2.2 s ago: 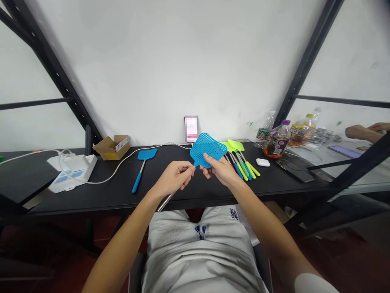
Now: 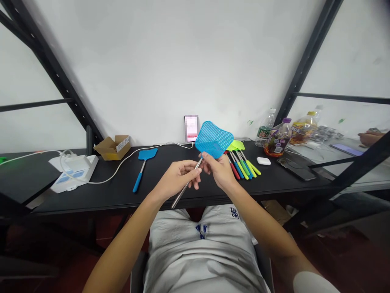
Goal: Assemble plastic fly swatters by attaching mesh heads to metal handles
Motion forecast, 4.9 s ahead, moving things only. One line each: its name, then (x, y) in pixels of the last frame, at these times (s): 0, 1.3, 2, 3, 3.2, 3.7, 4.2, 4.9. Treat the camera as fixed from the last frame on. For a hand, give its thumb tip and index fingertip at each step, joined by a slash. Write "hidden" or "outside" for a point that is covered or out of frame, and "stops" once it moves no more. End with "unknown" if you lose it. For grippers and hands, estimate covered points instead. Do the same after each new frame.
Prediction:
blue fly swatter: (208, 148) (229, 144) (229, 144) (212, 150) (209, 151) (189, 146) (148, 159) (157, 163)
left hand: (202, 169)/(203, 171) (188, 166)/(189, 169) (187, 164)/(187, 167) (198, 174)/(192, 178) (197, 172)/(189, 178) (187, 161)/(179, 169) (154, 164)/(147, 170) (161, 167)/(155, 168)
right hand: (205, 153)/(201, 158) (234, 138)/(228, 145) (233, 138)/(229, 146) (212, 147)/(205, 151) (210, 148)/(202, 151) (206, 153)/(203, 155) (245, 153)/(248, 152) (246, 160)/(246, 161)

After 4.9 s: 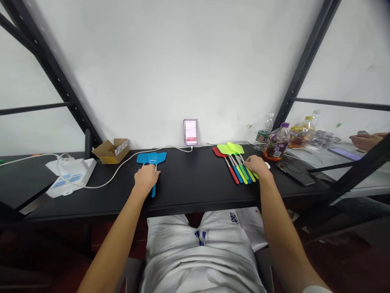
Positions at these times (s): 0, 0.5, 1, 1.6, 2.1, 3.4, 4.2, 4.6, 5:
yellow mesh swatter head: (236, 148) (236, 148) (239, 122) (234, 127) (245, 127) (227, 145) (207, 145) (201, 153) (214, 154)
metal handle with yellow grip: (247, 168) (250, 168) (250, 157) (212, 168) (200, 168) (196, 169) (186, 166) (186, 166) (192, 170)
left hand: (160, 171)/(154, 172) (160, 170)/(155, 172) (160, 169)/(155, 172) (191, 171)/(187, 170) (195, 177)/(195, 183) (193, 180)/(194, 181) (189, 167)/(189, 173) (190, 168)/(190, 174) (195, 170)/(190, 182)
right hand: (245, 164)/(245, 165) (246, 162)/(249, 163) (244, 145)/(242, 149) (215, 158)/(213, 160) (217, 149)/(211, 155) (223, 145)/(221, 153) (202, 163)/(205, 169) (203, 168)/(198, 158) (212, 154)/(208, 154)

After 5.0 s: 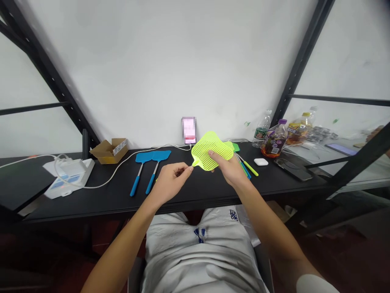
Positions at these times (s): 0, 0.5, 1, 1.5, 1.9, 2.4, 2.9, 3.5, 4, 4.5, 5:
yellow mesh swatter head: (211, 151) (212, 153) (211, 170) stops
metal handle with yellow grip: (190, 168) (186, 171) (182, 174) (178, 177) (178, 160) (191, 155) (211, 164) (197, 172) (199, 176) (192, 169) (189, 160)
left hand: (193, 168)/(189, 180) (188, 164)/(176, 178) (183, 159)/(177, 174) (182, 158)/(182, 160) (170, 153)/(170, 154) (174, 157)/(173, 162) (167, 172)/(169, 171) (189, 173)/(194, 170) (196, 178)/(198, 180) (186, 172)/(186, 177) (181, 167)/(180, 173)
right hand: (209, 152)/(206, 151) (212, 155)/(210, 151) (211, 169)/(219, 160) (182, 192)/(183, 194) (191, 170)/(195, 176) (209, 149)/(210, 157) (211, 147)/(215, 151) (201, 173)/(196, 174) (200, 179)/(202, 181) (213, 166)/(212, 169) (216, 150)/(214, 157)

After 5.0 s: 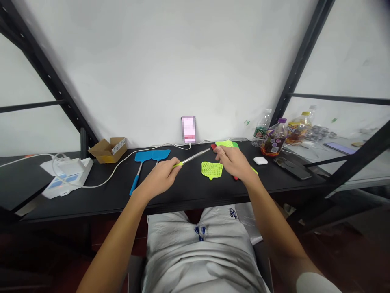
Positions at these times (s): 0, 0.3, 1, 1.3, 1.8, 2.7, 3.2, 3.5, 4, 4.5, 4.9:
yellow mesh swatter head: (211, 170) (211, 170) (211, 170) (211, 170) (210, 170) (209, 159) (219, 141) stops
metal handle with yellow grip: (189, 160) (194, 163) (196, 168) (184, 159) (186, 164) (188, 162) (193, 165) stops
left hand: (182, 166)/(180, 172) (191, 168)/(187, 176) (195, 174)/(191, 181) (186, 161)/(187, 165) (190, 168)/(185, 170) (189, 167)/(187, 172) (192, 170)/(192, 175) stops
right hand: (216, 149)/(214, 156) (204, 153)/(199, 159) (204, 157)/(199, 159) (205, 159)/(213, 162) (206, 175)/(220, 162) (207, 159)/(213, 164) (212, 149)/(210, 151) (213, 148)/(210, 151) (212, 150)/(212, 156) (209, 151)/(209, 156) (208, 152)/(209, 156)

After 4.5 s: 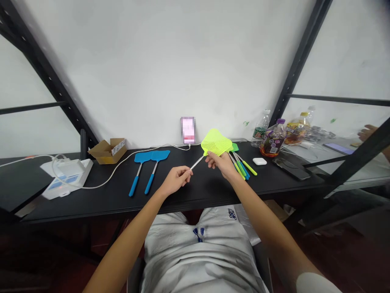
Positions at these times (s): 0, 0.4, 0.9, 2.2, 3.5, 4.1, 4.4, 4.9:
yellow mesh swatter head: (216, 143) (217, 144) (219, 144) (179, 131) (172, 153) stops
metal handle with yellow grip: (193, 167) (193, 167) (194, 167) (172, 161) (167, 175) stops
green mesh swatter head: (235, 146) (235, 146) (235, 146) (235, 146) (235, 146) (241, 130) (238, 127) (208, 118)
metal rod of green swatter: hidden hidden hidden hidden (238, 156) (245, 145) (242, 144) (218, 142)
green plastic handle grip: (244, 171) (244, 171) (244, 171) hidden hidden hidden hidden (231, 169)
left hand: (193, 172)/(193, 176) (193, 172)/(194, 176) (194, 171)/(194, 176) (175, 161)/(173, 169) (167, 166)/(161, 171) (162, 168)/(158, 168) (162, 170)/(155, 170) (179, 164)/(177, 163)
right hand: (208, 152)/(207, 157) (207, 152)/(208, 157) (202, 155)/(199, 160) (213, 151)/(212, 152) (241, 160)/(242, 158) (247, 151)/(247, 148) (244, 149)/(244, 146) (219, 147)/(217, 146)

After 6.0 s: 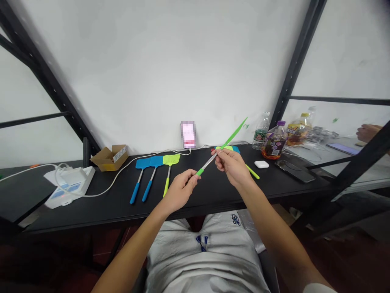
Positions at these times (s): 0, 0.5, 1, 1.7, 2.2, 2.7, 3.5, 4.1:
green mesh swatter head: (235, 133) (229, 134) (258, 127) (201, 152) (195, 150) (207, 156) stops
metal rod of green swatter: (210, 161) (211, 160) (223, 156) (184, 199) (177, 200) (181, 203) (178, 196) (178, 196)
green plastic handle grip: (199, 174) (201, 174) (191, 174) (187, 178) (182, 176) (190, 181) (179, 171) (183, 174)
left hand: (199, 176)/(200, 180) (201, 174)/(200, 186) (192, 178)/(191, 182) (197, 175)/(197, 174) (191, 171)/(189, 182) (198, 178)/(196, 187) (193, 171)/(192, 180) (195, 172)/(194, 180)
right hand: (217, 149)/(213, 154) (216, 149)/(214, 154) (237, 140)/(236, 143) (206, 154)/(207, 163) (200, 161)/(204, 169) (195, 166)/(194, 168) (207, 158)/(207, 160) (206, 157)/(205, 163)

